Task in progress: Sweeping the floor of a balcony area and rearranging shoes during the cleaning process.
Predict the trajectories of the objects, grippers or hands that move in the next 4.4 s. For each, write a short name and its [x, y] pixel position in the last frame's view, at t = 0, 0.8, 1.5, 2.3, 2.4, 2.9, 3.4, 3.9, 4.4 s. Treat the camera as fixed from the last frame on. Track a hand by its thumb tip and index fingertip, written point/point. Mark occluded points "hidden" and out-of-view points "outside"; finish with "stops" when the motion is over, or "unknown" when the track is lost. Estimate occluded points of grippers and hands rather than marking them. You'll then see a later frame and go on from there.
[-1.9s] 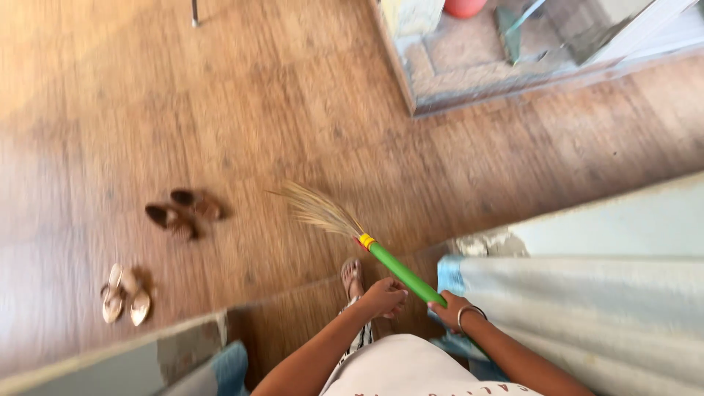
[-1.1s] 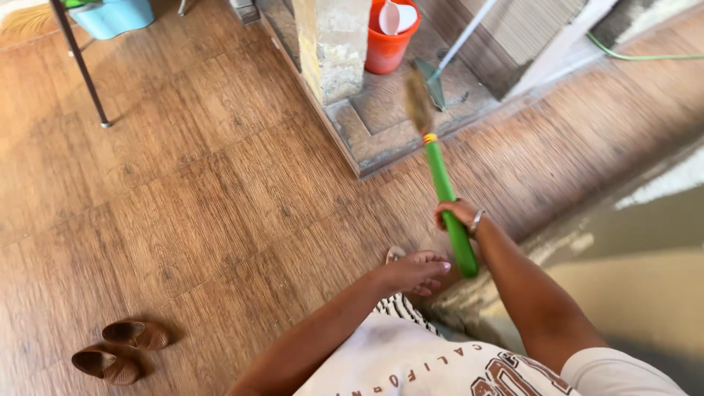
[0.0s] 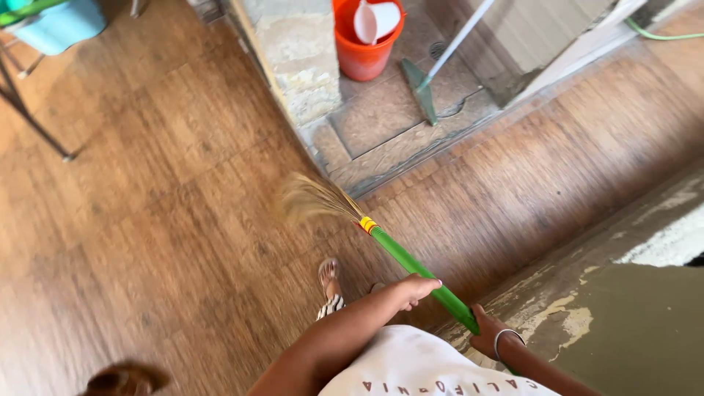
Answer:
grass broom with green handle and yellow collar: [378, 234] [423, 107] [444, 118] [401, 175] [383, 180] [333, 217] [214, 122] [179, 89] [203, 38]
left hand: [442, 283]/[430, 283] [421, 180]/[412, 168] [406, 150]/[407, 162] [440, 246]/[423, 261] [444, 244]/[429, 276] [409, 261]/[402, 276] [273, 179]/[274, 182] [203, 131]/[217, 136] [208, 93]/[216, 98]
right hand: [472, 340]/[473, 316] [402, 188]/[398, 190] [407, 156]/[399, 160] [434, 273]/[437, 268] [448, 277]/[443, 265] [408, 287]/[401, 265] [263, 194]/[269, 181] [226, 147]/[237, 130] [237, 101]/[249, 88]

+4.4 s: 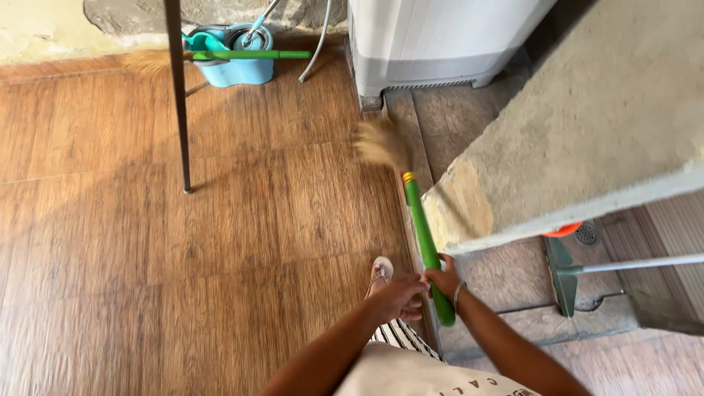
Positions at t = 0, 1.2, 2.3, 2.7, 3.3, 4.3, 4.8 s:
grass broom with green handle and yellow collar: [411, 190] [414, 134] [354, 81] [346, 67] [372, 104] [294, 125] [275, 131]
left hand: [428, 287]/[418, 277] [426, 201]/[421, 207] [381, 135]/[374, 139] [392, 99]/[381, 111] [391, 114]/[384, 128] [361, 125]/[365, 135] [335, 133]/[336, 147]
right hand: [425, 272]/[436, 256] [426, 216]/[435, 205] [370, 148]/[371, 147] [397, 114]/[391, 96] [424, 173]/[425, 168] [356, 156]/[360, 152] [348, 150]/[342, 132]

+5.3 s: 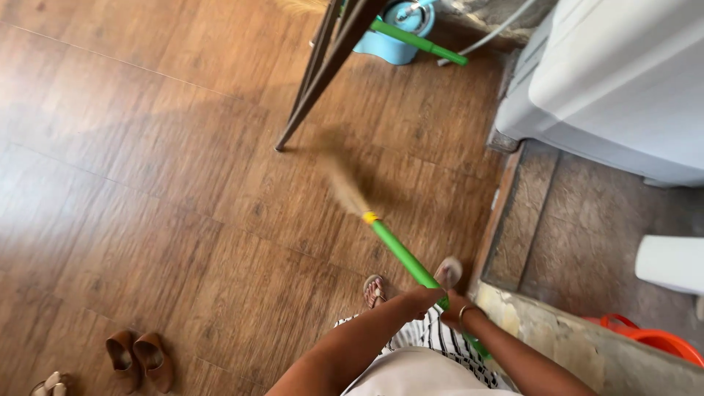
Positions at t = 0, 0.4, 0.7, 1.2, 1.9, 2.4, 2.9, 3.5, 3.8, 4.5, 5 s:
grass broom with green handle and yellow collar: [378, 228] [455, 238] [405, 285] [414, 351] [337, 339] [371, 320] [392, 233] [356, 164] [324, 214] [228, 184] [222, 138]
left hand: [446, 292]/[442, 301] [473, 342]/[463, 345] [456, 369]/[431, 355] outside/[361, 386] outside [388, 384]/[391, 383] [410, 352]/[403, 327] [399, 244]/[402, 245] [384, 254]/[385, 266] [275, 217]/[269, 217] [256, 199]/[252, 189]
right hand: [446, 316]/[447, 306] [447, 343]/[444, 339] [427, 377]/[431, 387] outside outside outside [434, 334]/[437, 337] [433, 227]/[433, 209] [394, 273]/[395, 273] [265, 236]/[270, 243] [228, 209]/[225, 222]

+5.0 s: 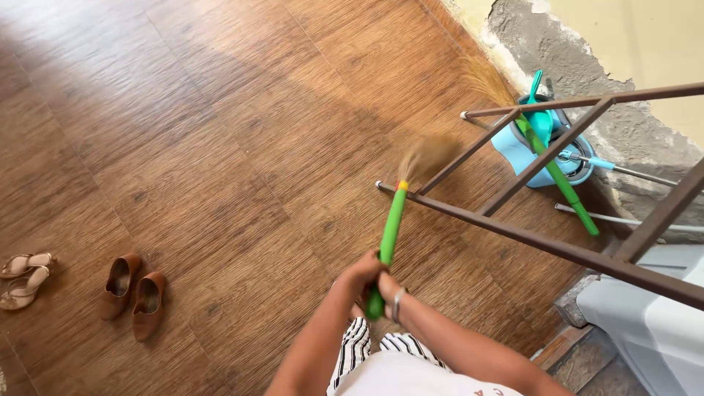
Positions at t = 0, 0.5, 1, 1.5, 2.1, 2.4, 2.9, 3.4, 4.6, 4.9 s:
grass broom with green handle and yellow collar: [399, 198] [369, 150] [340, 117] [445, 70] [395, 78] [267, 95] [339, 121] [211, 80] [440, 30] [432, 6]
left hand: [389, 268]/[383, 248] [388, 248]/[368, 223] [384, 195]/[363, 191] [404, 125]/[401, 132] [385, 143]/[385, 155] [333, 151]/[313, 164] [270, 173]/[273, 150] [208, 155]/[195, 152] [391, 23]/[391, 44] [399, 21]/[397, 45]
right hand: [374, 274]/[367, 287] [378, 249]/[369, 257] [381, 204]/[373, 209] [413, 113]/[414, 115] [391, 157]/[398, 157] [324, 167]/[325, 168] [292, 148]/[294, 149] [259, 153]/[265, 156] [403, 52]/[400, 56] [411, 53]/[414, 58]

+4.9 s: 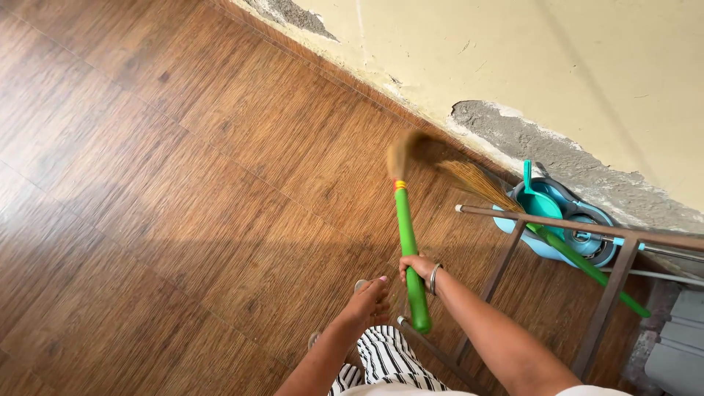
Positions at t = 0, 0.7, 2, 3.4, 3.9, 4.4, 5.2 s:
grass broom with green handle and yellow collar: [401, 196] [330, 152] [255, 93] [219, 352] [206, 173] [176, 179] [144, 66]
left hand: [384, 279]/[386, 281] [335, 204]/[339, 209] [313, 137]/[319, 150] outside [295, 258]/[264, 247] [235, 205]/[248, 218] [175, 116]/[186, 130]
right hand: [400, 262]/[405, 262] [324, 207]/[319, 216] [324, 147]/[326, 135] [315, 308]/[313, 303] [259, 244]/[268, 241] [248, 219]/[245, 218] [195, 126]/[203, 119]

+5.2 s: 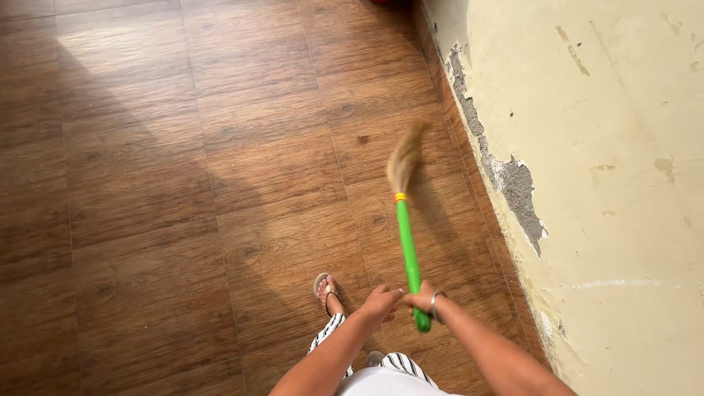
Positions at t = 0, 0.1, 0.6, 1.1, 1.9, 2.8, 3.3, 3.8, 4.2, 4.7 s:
grass broom with green handle and yellow collar: [401, 208] [352, 208] [390, 143] [369, 81] [423, 14] outside outside outside outside outside
left hand: [402, 291]/[390, 287] [385, 284]/[378, 285] [412, 243]/[405, 238] [452, 149]/[419, 150] [467, 87]/[455, 88] [390, 26]/[361, 33] outside outside outside [325, 10]/[328, 26]
right hand: [404, 299]/[413, 294] [378, 309]/[384, 295] [400, 253]/[400, 248] [414, 175]/[415, 167] [442, 116]/[444, 112] [377, 50]/[379, 40] outside outside outside [329, 30]/[330, 31]

